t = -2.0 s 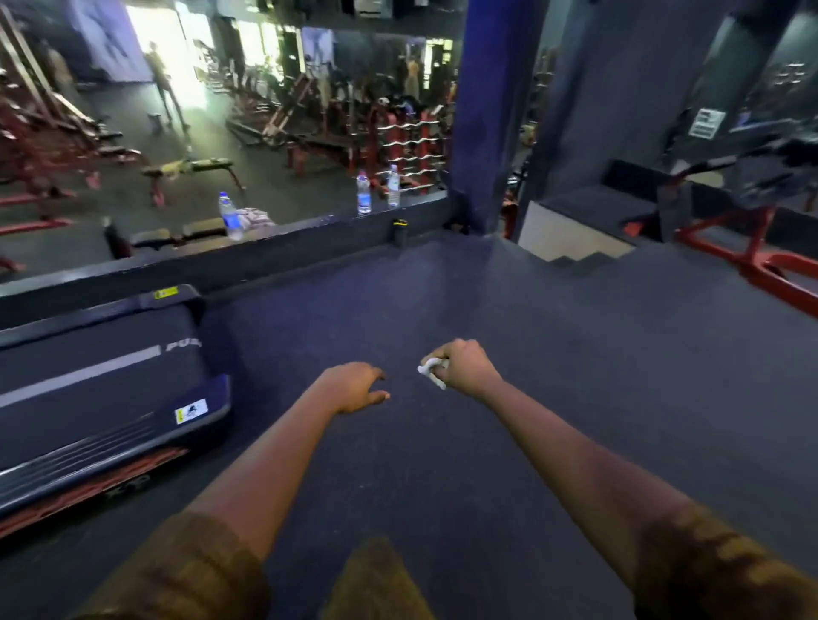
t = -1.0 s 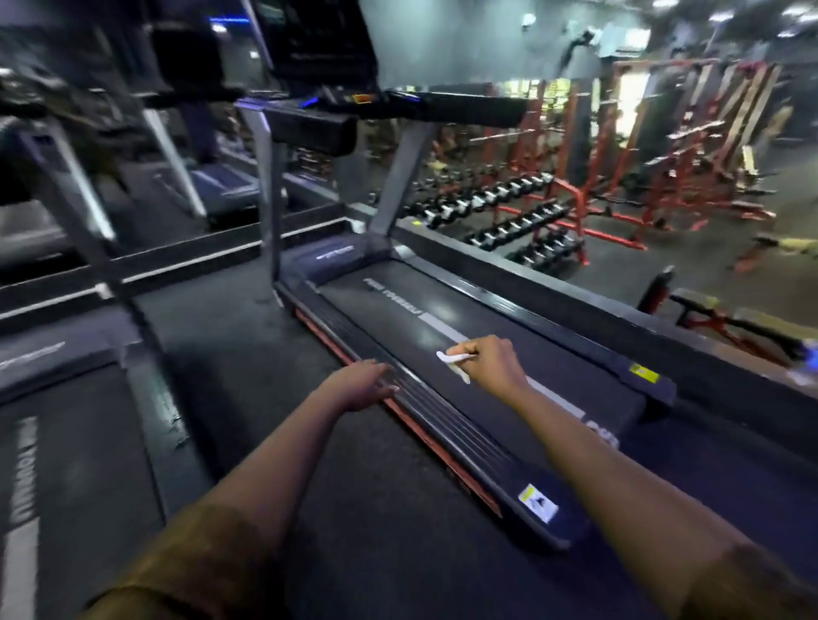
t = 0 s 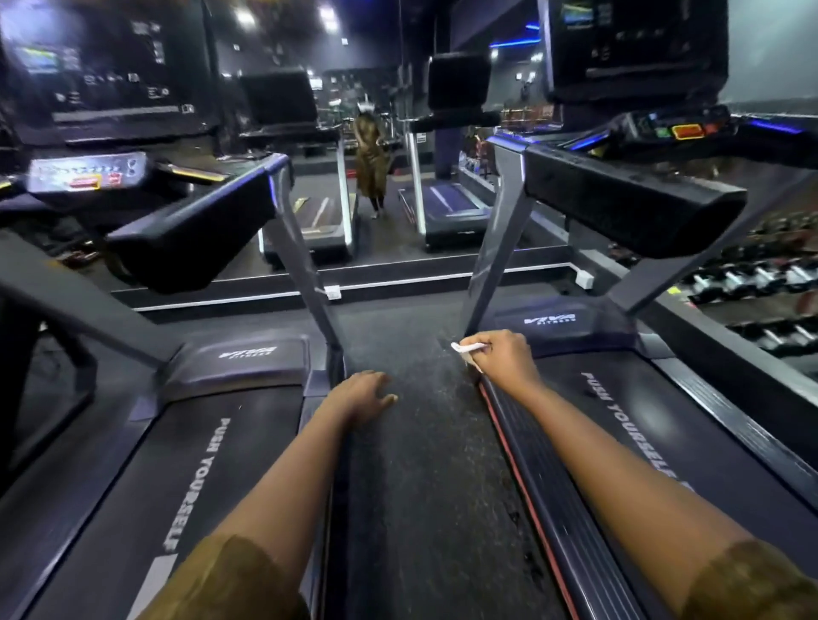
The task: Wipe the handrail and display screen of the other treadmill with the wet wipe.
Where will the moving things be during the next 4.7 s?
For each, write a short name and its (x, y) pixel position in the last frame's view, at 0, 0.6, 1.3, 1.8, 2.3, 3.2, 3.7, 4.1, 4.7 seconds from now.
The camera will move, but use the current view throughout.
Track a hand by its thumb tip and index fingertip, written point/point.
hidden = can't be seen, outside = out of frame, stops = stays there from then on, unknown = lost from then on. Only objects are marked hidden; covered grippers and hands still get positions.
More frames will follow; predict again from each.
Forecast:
white wet wipe: (468, 349) (486, 241) (525, 144) (561, 160) (539, 147) (553, 160) (537, 166) (552, 183) (567, 208)
left hand: (395, 391)/(386, 375) (439, 257)/(441, 243) (516, 178)/(540, 136) (524, 190)/(542, 142) stops
right hand: (467, 345)/(464, 342) (486, 237)/(484, 233) (526, 152)/(529, 137) (553, 178)/(564, 156) (538, 146)/(547, 136) (543, 178)/(557, 159) (531, 185)/(538, 167) (541, 207)/(551, 179) (554, 232)/(566, 204)

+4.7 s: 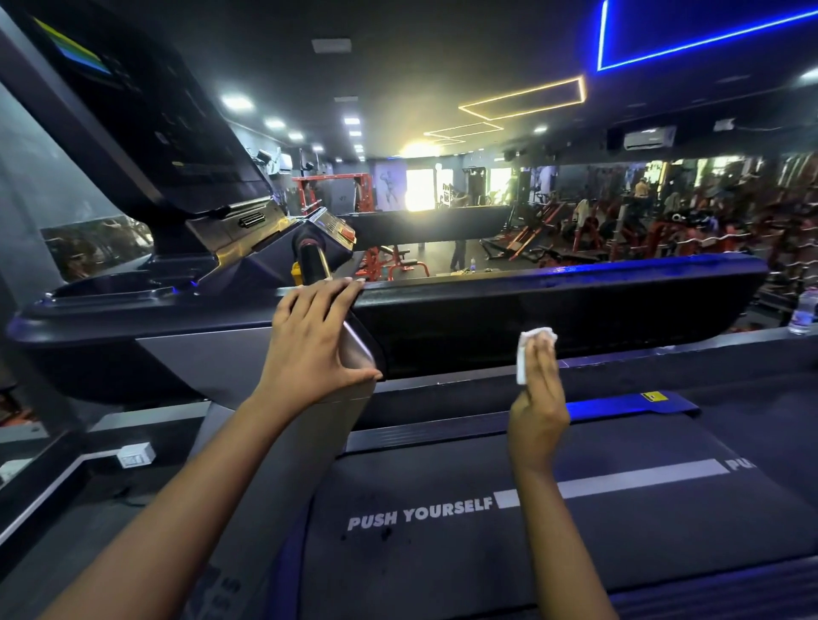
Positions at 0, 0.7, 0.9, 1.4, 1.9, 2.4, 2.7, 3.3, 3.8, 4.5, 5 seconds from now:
white wet wipe: (533, 350) (535, 342) (516, 311) (589, 347) (495, 286) (496, 278) (534, 275) (562, 294) (701, 269) (654, 346) (602, 345)
left hand: (380, 372)/(356, 283) (383, 367)/(358, 284) (422, 345)/(407, 267) (468, 330)/(469, 245) (469, 331)/(462, 239) (471, 331)/(462, 237) (472, 330)/(462, 237) (560, 328)/(558, 240) (558, 328)/(573, 241) (554, 334)/(571, 246) (551, 336)/(569, 248)
right hand: (538, 391)/(539, 345) (541, 379)/(544, 333) (513, 349)/(513, 302) (584, 386)/(596, 341) (536, 310)/(510, 280) (522, 300)/(499, 267) (575, 295)/(542, 269) (587, 316)/(571, 291) (723, 307)/(715, 266) (642, 377)/(660, 341) (605, 369)/(604, 339)

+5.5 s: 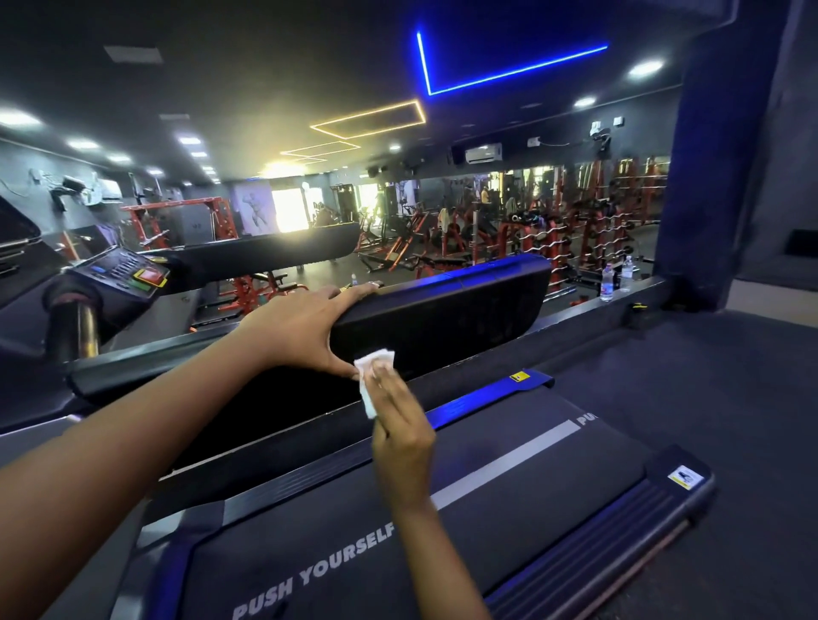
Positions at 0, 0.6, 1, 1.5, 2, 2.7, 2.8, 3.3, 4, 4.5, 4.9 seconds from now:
white wet wipe: (373, 376) (440, 324) (469, 313) (441, 275) (507, 260) (527, 260) (498, 252) (513, 257) (536, 317) (468, 365) (521, 308)
left hand: (365, 373)/(378, 275) (366, 374)/(379, 275) (368, 374)/(382, 276) (393, 362)/(391, 275) (438, 336)/(447, 258) (438, 341)/(451, 258) stops
right hand: (396, 400)/(380, 367) (451, 358)/(441, 323) (483, 344)/(478, 305) (469, 301)/(449, 270) (531, 270)/(506, 255) (547, 276)/(528, 251) (518, 262)/(491, 241) (541, 255)/(514, 248) (533, 346)/(537, 315) (471, 373)/(478, 351) (517, 336)/(517, 308)

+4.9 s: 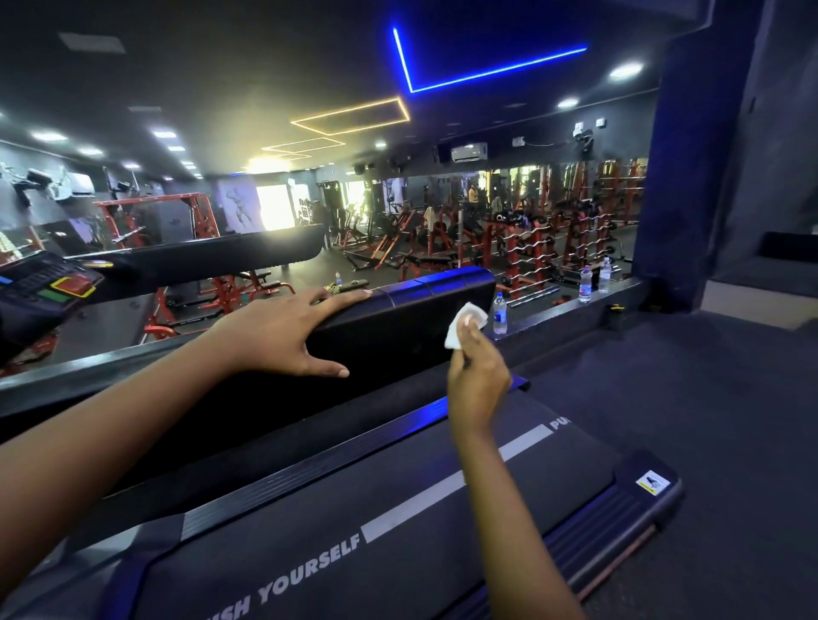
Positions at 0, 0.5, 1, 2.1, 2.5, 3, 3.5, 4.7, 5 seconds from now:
white wet wipe: (464, 325) (469, 325) (473, 340) (369, 396) (228, 453) (239, 450) (43, 530) (326, 310) (226, 336)
left hand: (348, 375)/(371, 280) (347, 376)/(370, 280) (351, 377)/(375, 280) (40, 446)/(128, 338) (38, 458)/(125, 343) outside outside/(7, 364) outside/(10, 358) (133, 428)/(173, 315)
right hand: (460, 355)/(460, 325) (474, 349)/(474, 315) (466, 365)/(474, 335) (355, 420)/(370, 386) (211, 484)/(226, 439) (233, 474)/(252, 435) (22, 564)/(45, 504) (331, 343)/(330, 310) (260, 388)/(220, 343)

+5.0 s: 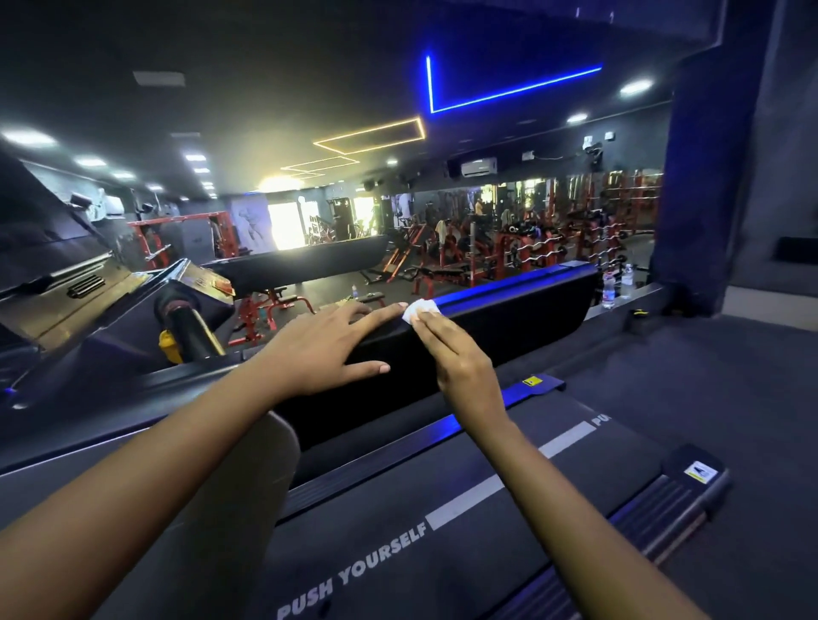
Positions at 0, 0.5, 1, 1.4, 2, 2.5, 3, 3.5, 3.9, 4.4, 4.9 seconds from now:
white wet wipe: (421, 311) (539, 274) (507, 278) (564, 262) (589, 285) (596, 280) (569, 335) (601, 345) (658, 371) (691, 381) (627, 337)
left hand: (398, 368)/(408, 291) (474, 335)/(488, 277) (482, 344)/(495, 283) (492, 337)/(501, 278) (554, 313)/(572, 265) (558, 313)/(574, 262) (554, 317)/(569, 265) (572, 320)/(574, 277) (650, 379)/(644, 350) (648, 408)/(632, 396) (587, 369)/(568, 365)
right hand: (445, 351)/(420, 316) (563, 305)/(547, 273) (540, 295)/(509, 275) (585, 277)/(561, 258) (599, 299)/(590, 272) (601, 294)/(597, 270) (574, 339)/(573, 319) (619, 355)/(607, 334) (671, 374)/(657, 361) (698, 376)/(691, 382) (628, 332)/(619, 335)

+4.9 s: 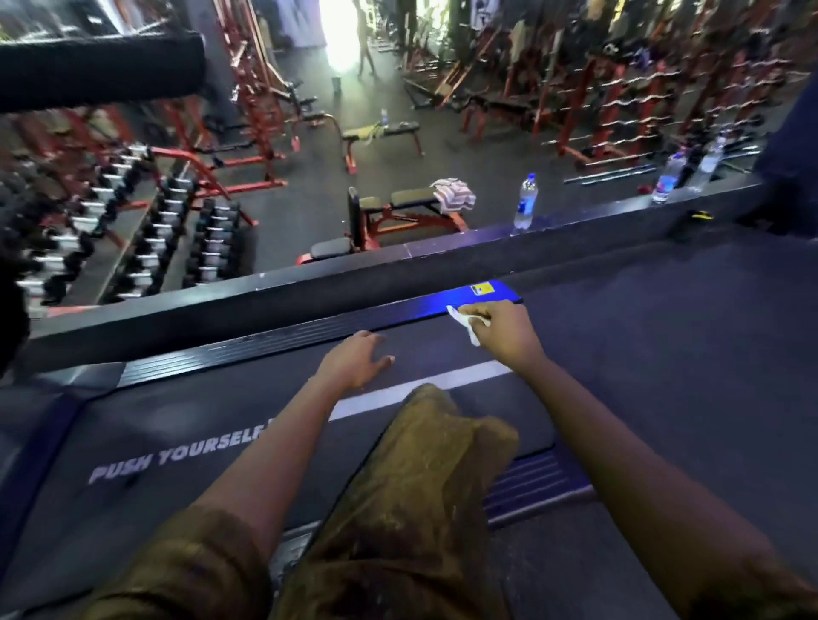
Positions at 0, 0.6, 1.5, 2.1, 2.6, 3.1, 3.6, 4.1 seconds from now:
white wet wipe: (465, 322) (350, 178) (75, 134) outside outside outside outside outside
left hand: (391, 353)/(381, 333) (329, 235)/(312, 230) (22, 152)/outside outside outside outside outside outside
right hand: (467, 315)/(459, 312) (356, 171)/(338, 178) (72, 117)/(45, 128) outside outside outside outside outside

